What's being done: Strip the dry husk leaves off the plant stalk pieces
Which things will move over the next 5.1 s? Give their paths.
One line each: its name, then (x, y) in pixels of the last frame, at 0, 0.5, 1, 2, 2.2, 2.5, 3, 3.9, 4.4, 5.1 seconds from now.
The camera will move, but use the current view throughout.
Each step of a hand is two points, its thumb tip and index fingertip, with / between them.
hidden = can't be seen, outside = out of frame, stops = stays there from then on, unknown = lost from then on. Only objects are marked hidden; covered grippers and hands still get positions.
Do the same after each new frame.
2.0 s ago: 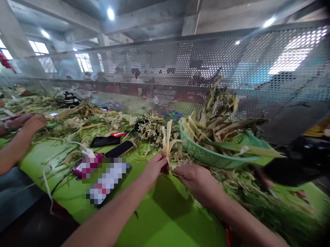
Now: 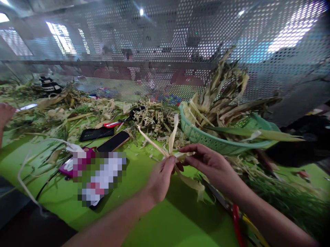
stalk piece with pale dry husk leaves: (171, 154) (175, 155) (180, 159) (185, 157) (186, 158) (181, 154) (183, 155) (173, 158) (176, 153) (174, 156)
left hand: (173, 156)/(183, 169) (173, 156)/(182, 169) (178, 161)/(185, 173) (181, 163)/(185, 167) (182, 163)/(185, 167) (179, 160)/(180, 164) (181, 162)/(181, 167) (182, 163)/(184, 162) (186, 161)/(189, 158) (178, 157)/(184, 162)
right hand: (186, 157)/(182, 152) (185, 157)/(182, 154) (190, 151)/(188, 154) (192, 149)/(188, 155) (192, 149)/(189, 155) (190, 155)/(189, 153) (189, 153)/(186, 153) (182, 166)/(173, 161) (183, 163)/(173, 155) (184, 157)/(179, 155)

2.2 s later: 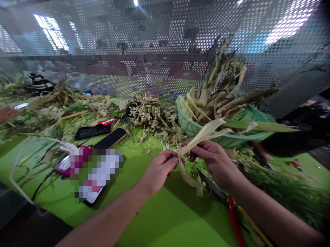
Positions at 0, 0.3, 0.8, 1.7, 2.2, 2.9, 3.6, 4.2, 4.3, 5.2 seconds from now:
stalk piece with pale dry husk leaves: (182, 152) (177, 148) (179, 149) (170, 153) (172, 148) (171, 150) (169, 152) (171, 152) (169, 151) (156, 143)
left hand: (178, 157)/(182, 162) (176, 154)/(176, 158) (178, 157)/(178, 161) (179, 158)/(181, 156) (182, 156)/(185, 152) (174, 152)/(181, 157) (175, 154)/(175, 159) (177, 155)/(179, 164) (175, 153)/(177, 161) (162, 142)/(164, 149)
right hand: (189, 143)/(186, 149) (186, 149)/(185, 147) (186, 147)/(182, 148) (178, 160)/(169, 156) (179, 157)/(170, 150) (180, 151)/(176, 150) (180, 159)/(174, 153) (182, 151)/(178, 147) (183, 150)/(179, 145) (177, 160)/(180, 169)

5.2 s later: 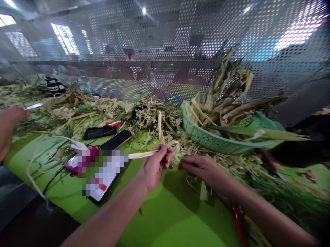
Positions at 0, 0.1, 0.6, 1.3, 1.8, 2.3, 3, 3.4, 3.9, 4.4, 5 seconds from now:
stalk piece with pale dry husk leaves: (161, 145) (163, 145) (173, 152) (191, 172) (182, 163) (169, 150) (157, 146) (160, 144) (167, 149) (167, 153) (173, 159)
red-handled scissors: (236, 213) (236, 213) (236, 213) (236, 213) (236, 213) (236, 213) (243, 233) (242, 206) (240, 212) stops
yellow-handled scissors: (254, 226) (254, 226) (254, 226) (254, 226) (254, 226) (254, 226) outside hidden hidden hidden (276, 212)
left hand: (167, 146)/(170, 152) (167, 145)/(169, 152) (177, 154)/(177, 162) (197, 180)/(191, 188) (183, 160)/(184, 170) (169, 146)/(168, 153) (163, 141)/(163, 146) (165, 144)/(166, 150) (171, 149)/(173, 157) (175, 153)/(178, 160) (180, 161)/(176, 163)
right hand: (182, 164)/(185, 173) (187, 157)/(189, 165) (187, 155)/(182, 151) (191, 151)/(197, 159) (191, 153)/(195, 162) (195, 150)/(198, 160) outside/(233, 228) (263, 216)/(227, 194) (187, 160)/(180, 142) (194, 152)/(187, 144) (181, 170)/(176, 168)

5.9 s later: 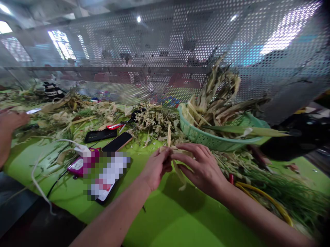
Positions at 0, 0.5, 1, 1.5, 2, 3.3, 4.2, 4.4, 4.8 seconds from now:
stalk piece with pale dry husk leaves: (171, 152) (178, 152) (176, 148) (176, 152) (179, 156) (176, 154) (175, 158) (175, 156) (179, 158)
left hand: (173, 148)/(170, 154) (181, 156)/(179, 159) (179, 155)/(176, 158) (176, 158)/(174, 158) (187, 161)/(180, 165) (179, 153)/(183, 158) (175, 153)/(173, 160) (180, 157)/(176, 161) (186, 164)/(185, 166)
right hand: (181, 162)/(172, 157) (183, 156)/(182, 156) (181, 154)/(180, 154) (180, 165)/(181, 164) (189, 151)/(181, 149) (185, 161)/(181, 156) (184, 155)/(181, 153) (184, 161)/(178, 158) (187, 151)/(178, 147)

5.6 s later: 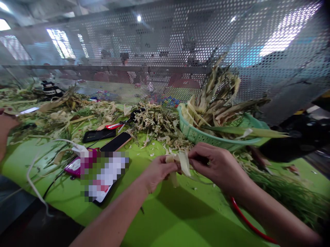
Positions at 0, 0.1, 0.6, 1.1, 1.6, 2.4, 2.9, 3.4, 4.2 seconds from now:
stalk piece with pale dry husk leaves: (178, 161) (180, 161) (174, 165) (173, 166) (173, 166) (171, 172) (164, 150) (160, 146) (170, 149)
left hand: (184, 165)/(182, 165) (184, 164)/(181, 164) (187, 172)/(184, 169) (185, 175)/(182, 177) (183, 177)/(179, 179) (182, 181)/(177, 181) (166, 145)/(168, 149) (163, 144)/(164, 149) (169, 150)/(170, 153)
right hand: (190, 159)/(190, 163) (191, 160)/(191, 165) (187, 162)/(185, 167) (184, 166)/(181, 170) (186, 167)/(176, 166) (179, 175)/(168, 175) (167, 168)/(167, 172) (169, 189)/(171, 193) (181, 154)/(181, 153)

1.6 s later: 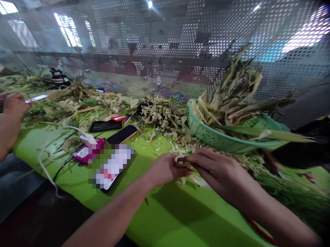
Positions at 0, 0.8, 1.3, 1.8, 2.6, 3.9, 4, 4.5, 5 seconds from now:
stalk piece with pale dry husk leaves: (181, 163) (179, 168) (173, 146) (169, 141) (179, 145) (185, 167) (186, 168) (197, 171) (183, 160)
left hand: (191, 174)/(186, 175) (189, 178)/(185, 178) (176, 140)/(176, 144) (172, 139)/(172, 145) (178, 145)/(178, 149) (195, 170)/(195, 165) (195, 171)/(195, 167) (204, 179)/(204, 190) (187, 151)/(189, 161)
right hand: (196, 164)/(185, 162) (188, 172)/(177, 171) (175, 163)/(175, 168) (175, 185)/(178, 189) (191, 151)/(190, 150) (192, 160)/(182, 158) (193, 160)/(184, 159) (197, 146)/(196, 149) (194, 155)/(193, 158)

